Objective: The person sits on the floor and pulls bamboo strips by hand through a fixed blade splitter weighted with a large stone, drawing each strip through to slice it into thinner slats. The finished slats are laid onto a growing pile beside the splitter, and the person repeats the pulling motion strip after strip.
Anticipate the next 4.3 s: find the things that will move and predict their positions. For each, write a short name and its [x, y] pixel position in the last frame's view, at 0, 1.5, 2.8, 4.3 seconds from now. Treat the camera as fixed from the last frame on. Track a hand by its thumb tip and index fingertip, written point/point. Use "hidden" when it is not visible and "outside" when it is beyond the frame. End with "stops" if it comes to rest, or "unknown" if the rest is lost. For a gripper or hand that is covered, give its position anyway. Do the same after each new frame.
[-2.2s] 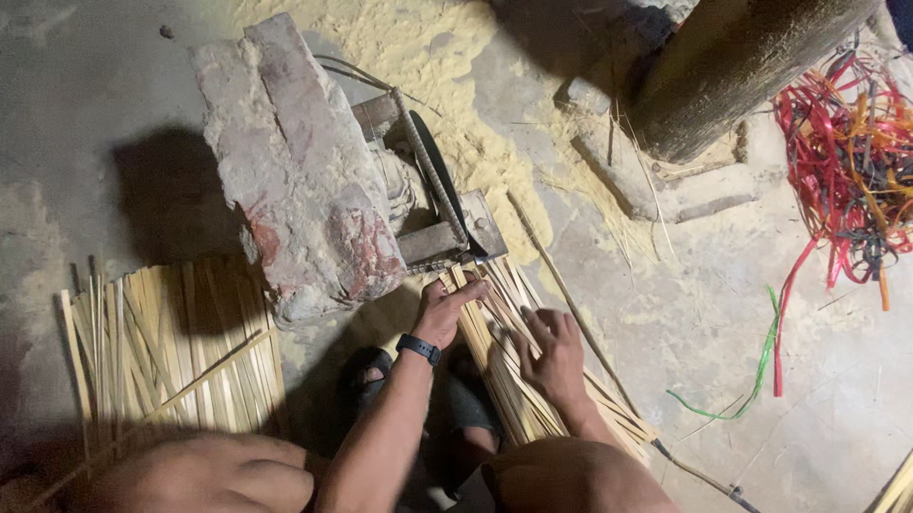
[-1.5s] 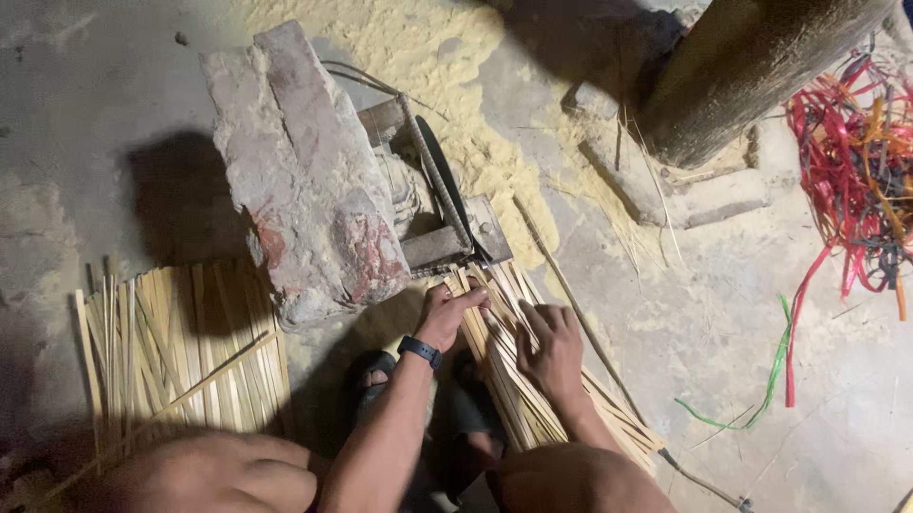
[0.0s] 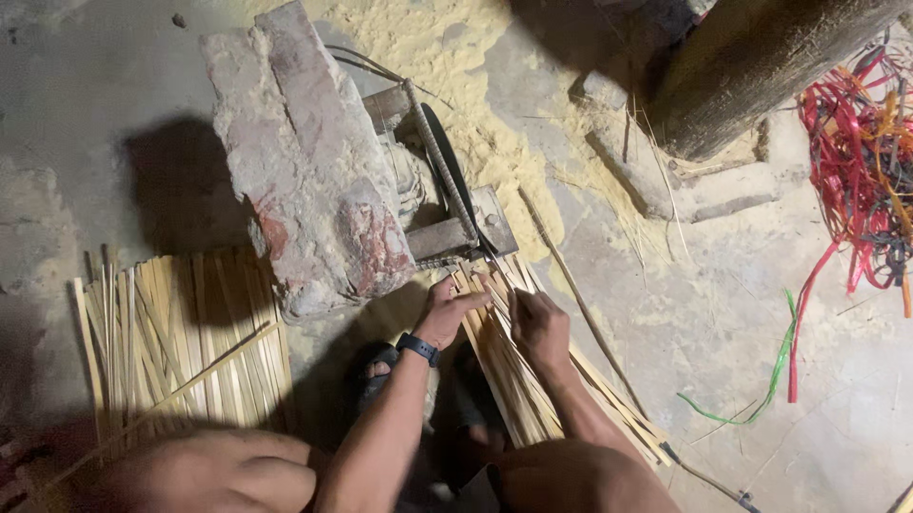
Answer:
left hand: [486, 296]/[462, 277] [490, 295]/[484, 281] [482, 287]/[482, 280] [487, 287]/[490, 276]
right hand: [514, 297]/[515, 297] [520, 334]/[516, 328] [504, 291]/[500, 272] [527, 323]/[518, 305]

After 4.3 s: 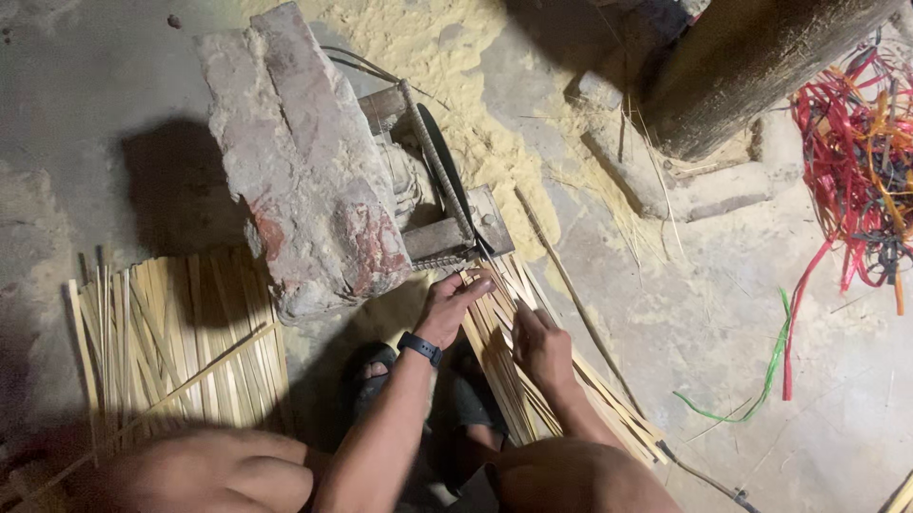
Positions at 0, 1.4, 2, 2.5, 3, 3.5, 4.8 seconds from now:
left hand: [484, 287]/[487, 276] [485, 288]/[488, 276] [489, 287]/[487, 280] [483, 286]/[483, 281] [477, 322]/[481, 303] [489, 299]/[490, 294] [482, 299]/[487, 285]
right hand: [524, 322]/[514, 305] [516, 320]/[512, 309] [518, 332]/[512, 313] [517, 309]/[513, 288] [501, 285]/[498, 284] [512, 336]/[507, 327] [506, 295]/[502, 286]

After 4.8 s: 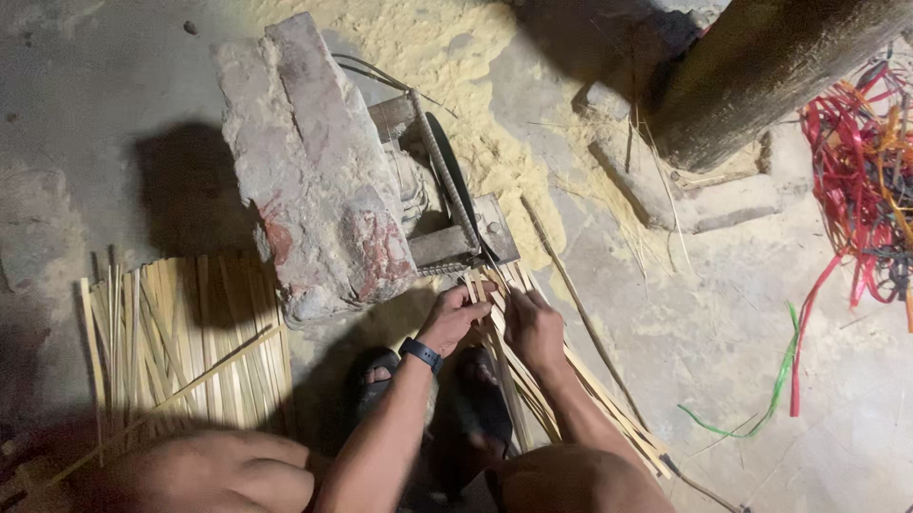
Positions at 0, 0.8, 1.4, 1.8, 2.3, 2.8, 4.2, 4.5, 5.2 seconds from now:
bundle of tan bamboo slats: [545, 370] [551, 374] [550, 374] [553, 373] [557, 371] [555, 369] [531, 371] [553, 374] [704, 389]
left hand: [487, 307]/[491, 293] [485, 298]/[490, 289] [479, 297]/[482, 290] [488, 294]/[494, 285] [491, 293]/[498, 288] [469, 299]/[474, 294] [565, 401]/[563, 406] [575, 389]/[577, 375] [767, 443]/[773, 339]
right hand: [510, 303]/[507, 294] [518, 357]/[511, 352] [500, 291]/[502, 284] [518, 318]/[515, 312] [523, 346]/[525, 327] [522, 319]/[517, 311] [540, 435]/[565, 413] [568, 465]/[568, 431] [635, 360]/[662, 326]

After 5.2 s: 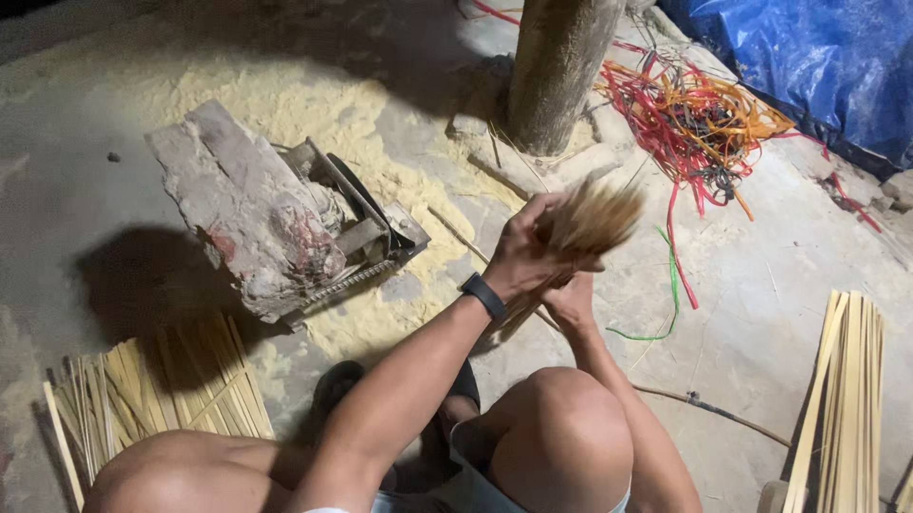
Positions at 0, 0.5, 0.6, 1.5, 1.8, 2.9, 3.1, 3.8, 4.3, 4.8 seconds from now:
bundle of tan bamboo slats: [559, 256] [518, 265] [507, 251] [602, 226] [606, 227] [595, 221] stops
bundle of yellow bamboo strips: [97, 413] [97, 413] [97, 413] hidden hidden [138, 496] [148, 491] [145, 492] [150, 483] [92, 478]
left hand: [598, 266]/[579, 203] [538, 210]/[535, 206] [505, 195]/[497, 180] [485, 301]/[478, 278] [430, 307]/[438, 277] [181, 482]/[91, 431] [157, 455]/[120, 446] [170, 486]/[138, 507] [169, 480]/[117, 489] [109, 497]/[82, 492]
right hand: [533, 277]/[543, 248] [504, 305]/[534, 248] [515, 329]/[538, 273] [594, 265]/[640, 229] [604, 256]/[637, 228] [522, 378]/[521, 365] [522, 378]/[521, 365] [523, 375]/[522, 362] [538, 311]/[532, 295] [334, 398]/[318, 374]

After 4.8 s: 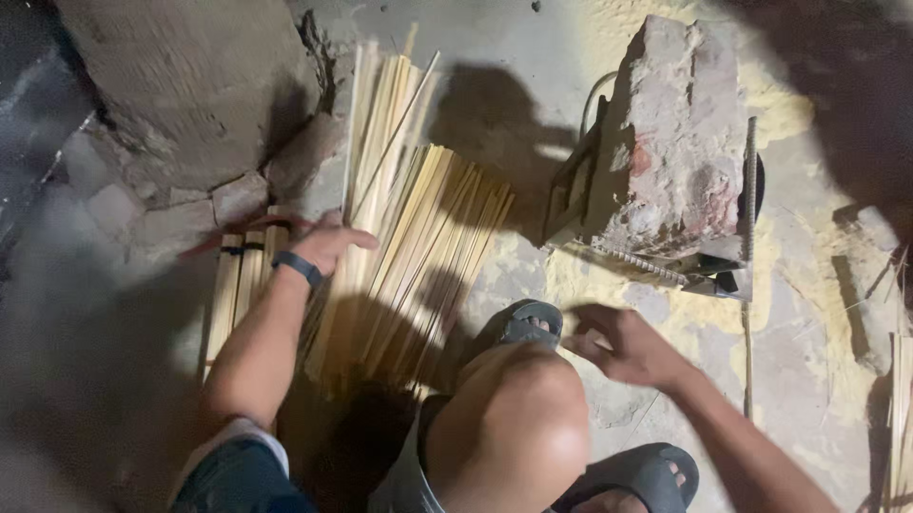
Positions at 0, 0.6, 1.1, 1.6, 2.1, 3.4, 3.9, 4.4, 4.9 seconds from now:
bundle of yellow bamboo strips: [364, 214] [801, 250] outside [829, 506] [733, 457] [637, 404] [640, 405] [631, 403] [630, 407]
single pale bamboo strip: hidden hidden hidden hidden hidden [746, 377] [774, 391] [821, 393] [821, 393]
left hand: [376, 241]/[360, 218] [674, 354]/[681, 306] [758, 489]/[818, 459] [762, 493]/[827, 460] [723, 426]/[787, 413] [660, 333]/[662, 322] [659, 326]/[657, 320] [652, 326]/[653, 322] [655, 328]/[653, 328]
right hand: [568, 345]/[565, 312] [725, 272]/[747, 240] [892, 457]/outside [780, 450]/[850, 462] [716, 454]/[732, 432] [696, 336]/[706, 326] [688, 371]/[697, 362] [700, 332]/[702, 328] [694, 368]/[701, 358]

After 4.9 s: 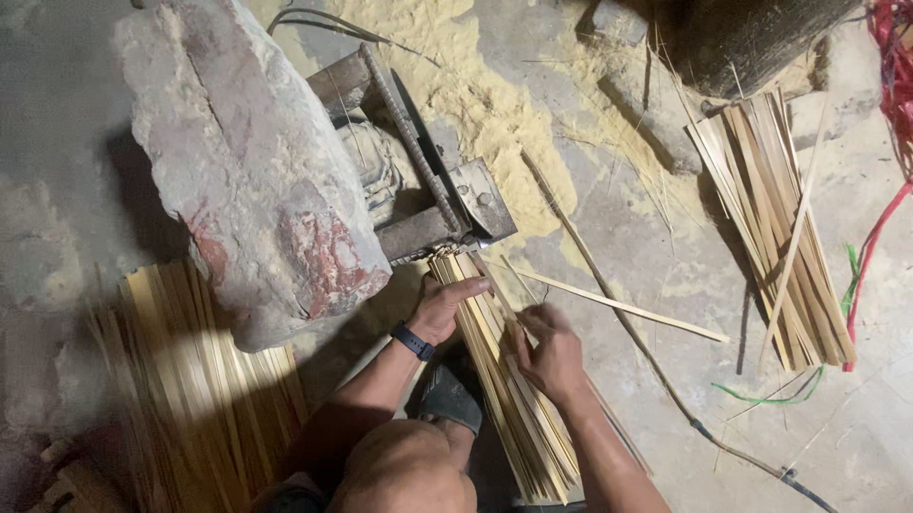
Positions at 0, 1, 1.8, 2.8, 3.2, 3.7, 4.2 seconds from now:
right hand: [520, 322]/[521, 306] [523, 317]/[521, 302] [520, 323]/[520, 299] [507, 299]/[512, 276] [519, 311]/[522, 289] [520, 323]/[521, 314] [511, 288]/[512, 269]

